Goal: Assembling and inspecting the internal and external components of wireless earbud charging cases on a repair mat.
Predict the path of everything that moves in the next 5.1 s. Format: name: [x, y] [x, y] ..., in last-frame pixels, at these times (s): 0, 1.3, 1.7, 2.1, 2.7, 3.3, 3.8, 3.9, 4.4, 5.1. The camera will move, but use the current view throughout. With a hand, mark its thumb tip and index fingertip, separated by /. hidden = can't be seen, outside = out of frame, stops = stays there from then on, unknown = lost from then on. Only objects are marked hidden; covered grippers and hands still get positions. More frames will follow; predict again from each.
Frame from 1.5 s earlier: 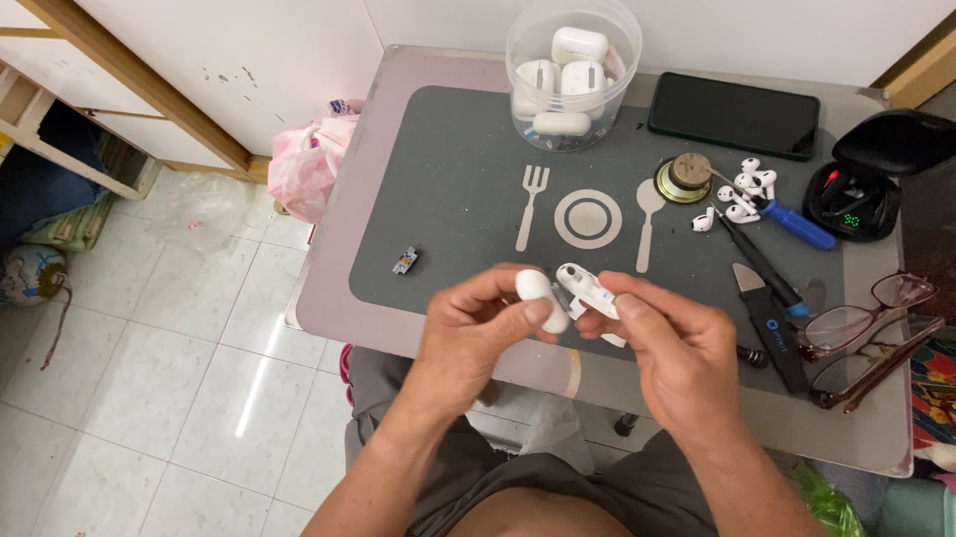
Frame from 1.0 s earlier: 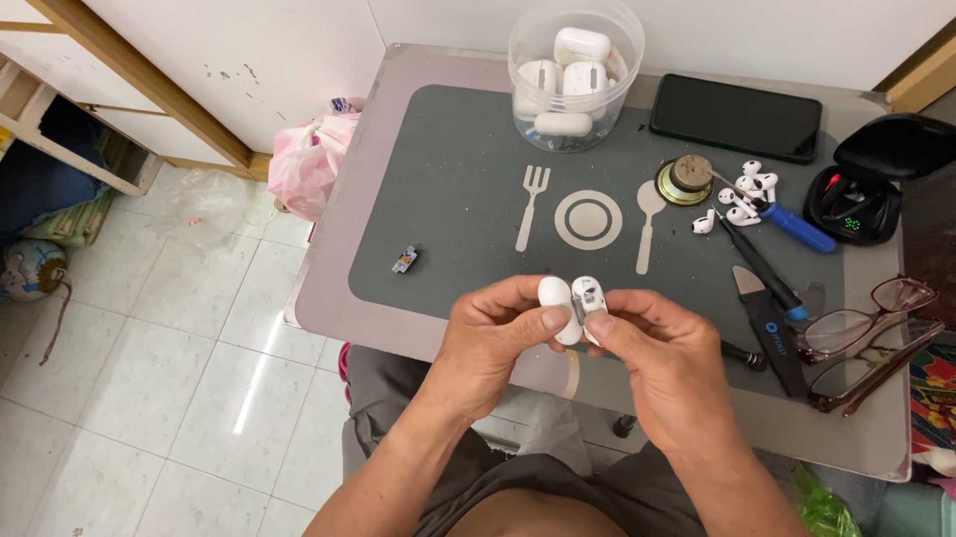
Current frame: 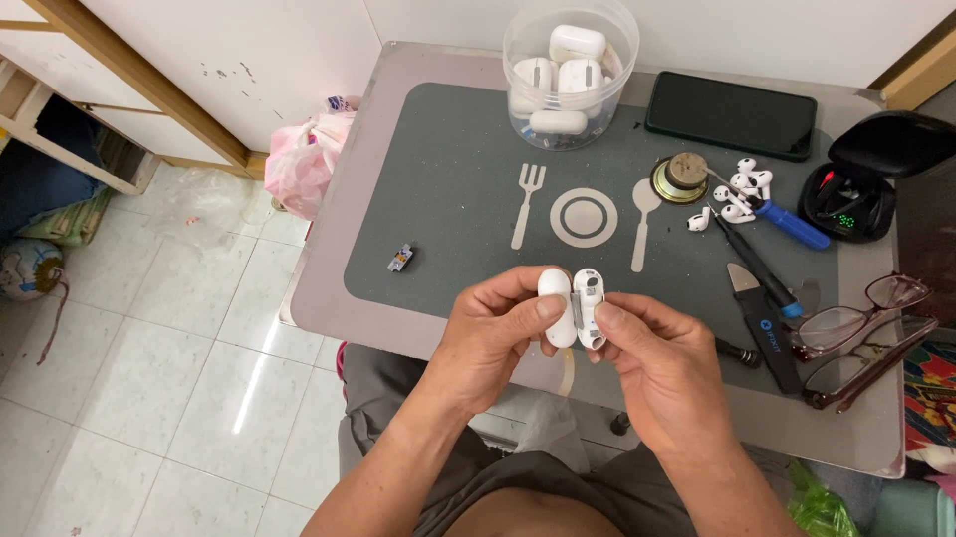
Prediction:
white earbud case lid with inner insert: [572, 307] [585, 314] [585, 314] [591, 327] [595, 339] [587, 328] [598, 337] stops
left hand: [557, 302]/[571, 285] [572, 304]/[587, 286] [572, 305]/[575, 259] [574, 322]/[579, 271] [581, 338]/[586, 286] [572, 330]/[585, 275] [580, 336]/[587, 281] [582, 342]/[583, 286] [585, 356]/[583, 300] [579, 356]/[578, 300]
right hand: [604, 314]/[596, 301] [614, 325]/[596, 305] [616, 324]/[597, 305] [619, 336]/[596, 315] [624, 353]/[602, 332] [611, 332]/[599, 319] [628, 342]/[614, 319] [628, 348]/[613, 316] [622, 364]/[606, 341] [634, 359]/[622, 337]

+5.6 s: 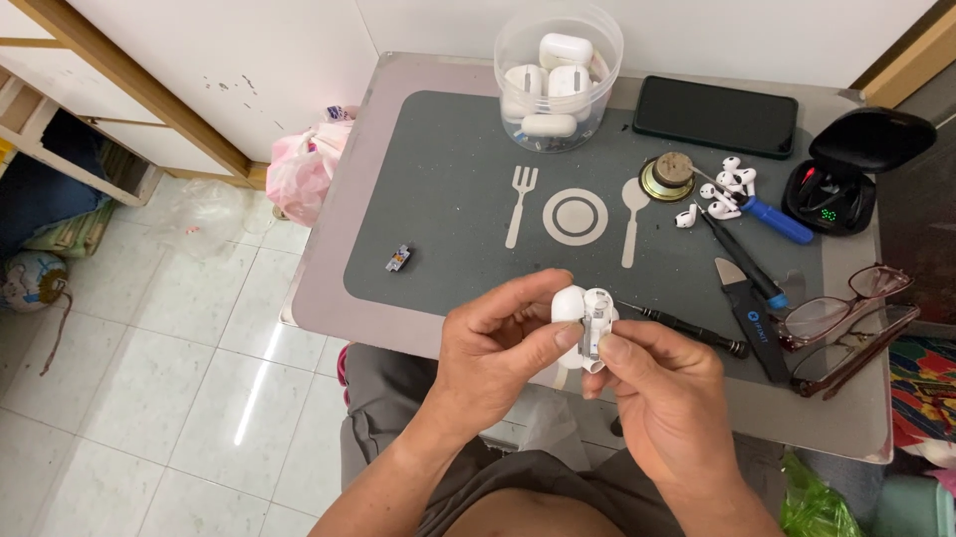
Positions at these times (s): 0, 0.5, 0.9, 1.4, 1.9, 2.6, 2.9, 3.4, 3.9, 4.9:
white earbud case lid with inner insert: [583, 325] [578, 325] [573, 323] [580, 319] [583, 316] [566, 313] [484, 273] [486, 289] [508, 279] [574, 301]
white earbud case bottom shell: hidden hidden hidden hidden hidden [589, 304] [589, 304] [568, 299] [576, 296] [598, 308]
left hand: [571, 335]/[566, 281] [560, 330]/[563, 277] [556, 327]/[551, 273] [563, 315]/[564, 267] [565, 312]/[569, 266] [562, 318]/[552, 271] [487, 277]/[479, 241] [489, 288]/[485, 256] [515, 295]/[508, 258] [587, 336]/[587, 282]
right hand: [608, 345]/[601, 327] [606, 346]/[597, 328] [603, 343]/[595, 324] [609, 337]/[602, 324] [611, 325]/[593, 310] [596, 328]/[606, 311] [632, 338]/[644, 301] [589, 314]/[582, 288] [582, 320]/[586, 293] [599, 323]/[600, 292]

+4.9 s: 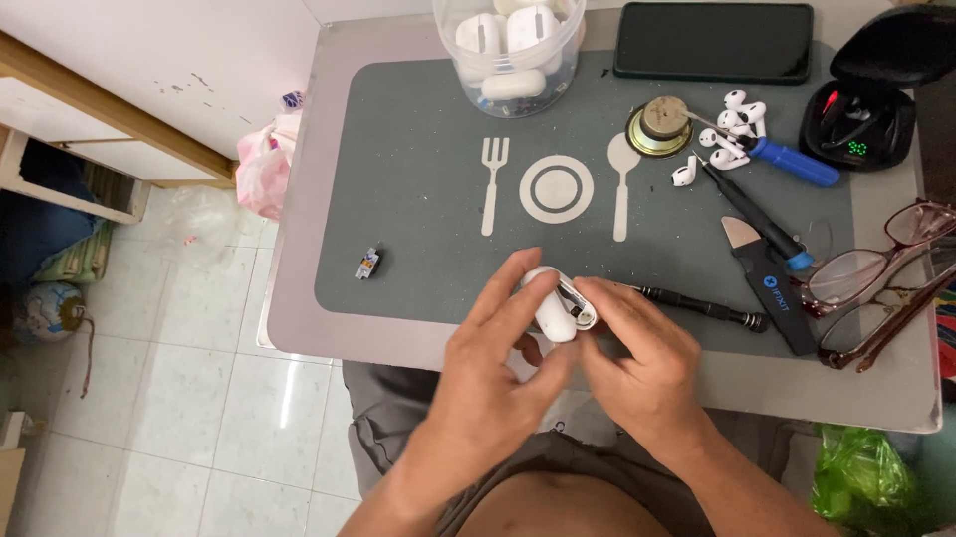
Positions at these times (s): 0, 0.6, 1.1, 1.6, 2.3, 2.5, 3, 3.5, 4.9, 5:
white earbud case bottom shell: [578, 307] [565, 326] [565, 331] [562, 336] [555, 332] [551, 335] [540, 344] [543, 347] [544, 323] [545, 320]
left hand: [567, 343]/[560, 281] [539, 326]/[551, 288] [538, 328]/[562, 294] [550, 361]/[554, 292] [558, 363]/[546, 292] [548, 357]/[540, 293] [539, 356]/[540, 296] [548, 371]/[550, 297] [537, 339]/[540, 274] [538, 335]/[542, 274]
right hand: [586, 318]/[581, 286] [562, 331]/[560, 308] [562, 343]/[555, 307] [571, 345]/[554, 321] [573, 332]/[563, 281] [572, 362]/[562, 278] [554, 337]/[559, 296] [559, 357]/[552, 298] [569, 311]/[565, 282] [568, 320]/[559, 268]

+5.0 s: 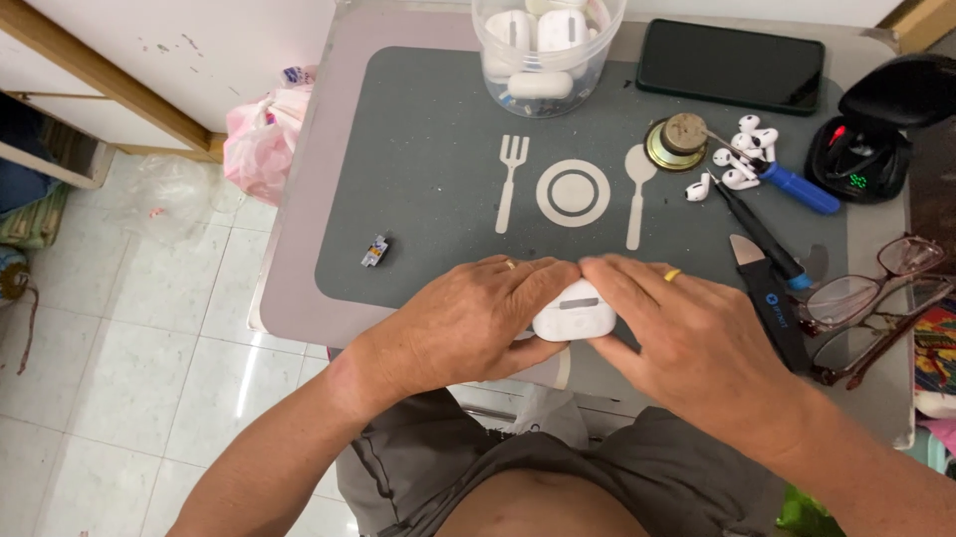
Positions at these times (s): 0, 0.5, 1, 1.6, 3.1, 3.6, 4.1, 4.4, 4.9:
white earbud case lid with inner insert: [575, 297] [576, 297] [594, 312] [585, 314] [454, 174] [424, 175] stops
white earbud case bottom shell: [575, 321] [575, 320] [605, 282] [598, 293] [456, 191] [428, 191] stops
white earbud charging case: [562, 31] [562, 31] [562, 31] [562, 31] [562, 31] [561, 8] outside [604, 187] [608, 317]
left hand: [566, 335]/[580, 275] [579, 335]/[579, 284] [590, 309]/[613, 282] [588, 315]/[591, 289] [441, 173]/[447, 158] [596, 26]/[560, 13] outside [606, 217]/[629, 142] [579, 283]/[593, 275]
right hand: [592, 322]/[593, 270] [594, 323]/[593, 271] [603, 318]/[568, 350] [599, 324]/[593, 301] [569, 337]/[557, 330] unknown

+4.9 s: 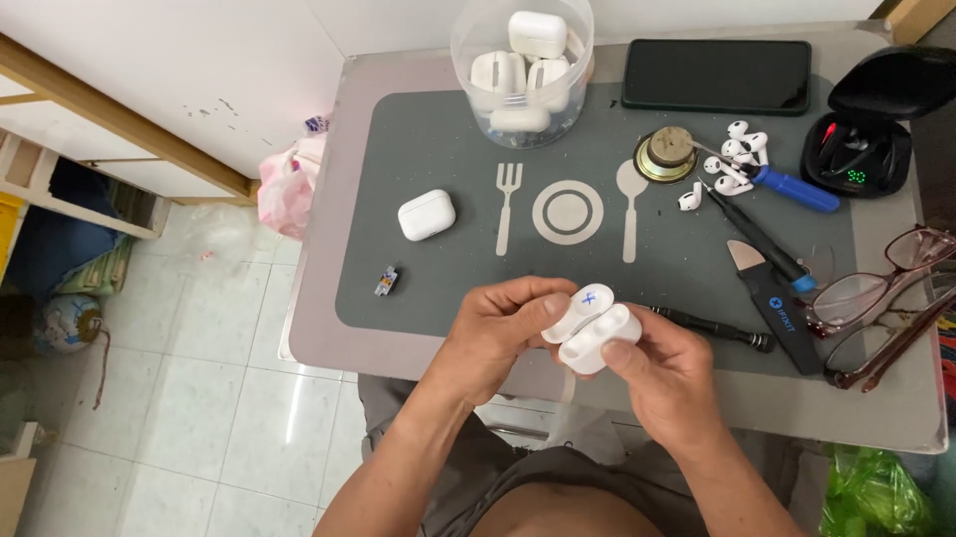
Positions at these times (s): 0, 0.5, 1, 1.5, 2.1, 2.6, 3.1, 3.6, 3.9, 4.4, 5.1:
white earbud charging case: [595, 331] [609, 330] [591, 318] [561, 310] stops
white earbud charging case: [494, 75] [494, 75] [529, 136] [571, 212] [612, 321] [618, 310] [532, 241] stops
white earbud charging case: [538, 33] [538, 33] [538, 33] [538, 33] [538, 33] [538, 33] [538, 33] [513, 14] [616, 299] [617, 305] [610, 314]
left hand: [562, 300]/[579, 292] [575, 291]/[590, 275] [509, 64]/[512, 76] [572, 220]/[591, 164] [581, 308]/[610, 278] [617, 334]/[632, 274] [520, 61]/[527, 50] [510, 55]/[508, 44] [595, 297]/[615, 287] [615, 332]/[612, 275] [619, 323]/[619, 304]
right hand: [610, 346]/[589, 325] [618, 338]/[613, 303] [577, 338]/[583, 310] [601, 335]/[605, 284] [638, 337]/[602, 309] [633, 331]/[611, 299] [615, 339]/[589, 314] [627, 335]/[603, 302] [648, 321]/[596, 304] [621, 333]/[601, 305] [640, 327]/[603, 321]

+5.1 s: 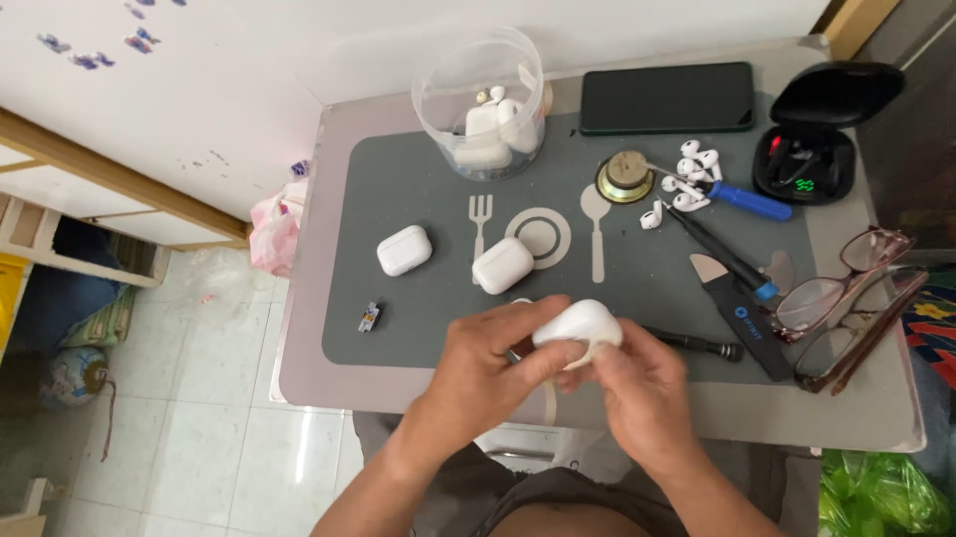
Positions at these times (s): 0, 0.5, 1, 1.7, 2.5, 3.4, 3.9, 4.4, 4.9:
white earbud case lid with inner insert: [400, 243] [400, 243] [400, 243] [400, 243] [400, 243] [400, 243] [400, 243] [400, 243] [431, 208]
white earbud case bottom shell: [406, 257] [406, 257] [406, 257] [406, 257] [406, 257] [406, 257] [406, 257] [406, 257] [433, 219]
white earbud charging case: [578, 333] [573, 343] [583, 336] [481, 224] stops
white earbud charging case: [518, 125] [518, 125] [518, 125] [518, 125] [569, 299] [561, 351] [569, 342] [382, 203] [368, 204]
left hand: [576, 343]/[577, 324] [533, 303]/[567, 318] [579, 386]/[580, 329] [497, 105]/[475, 103] [550, 302]/[573, 281] [530, 316]/[554, 333] [560, 370]/[566, 316] [372, 199]/[362, 180] [439, 228]/[421, 196]
right hand: [607, 343]/[575, 339] [601, 356]/[568, 353] [604, 348]/[593, 373] [598, 360]/[567, 386] [635, 335]/[568, 334] [578, 382]/[566, 348] [581, 365]/[570, 337] [566, 373]/[548, 378] [489, 377]/[491, 366]

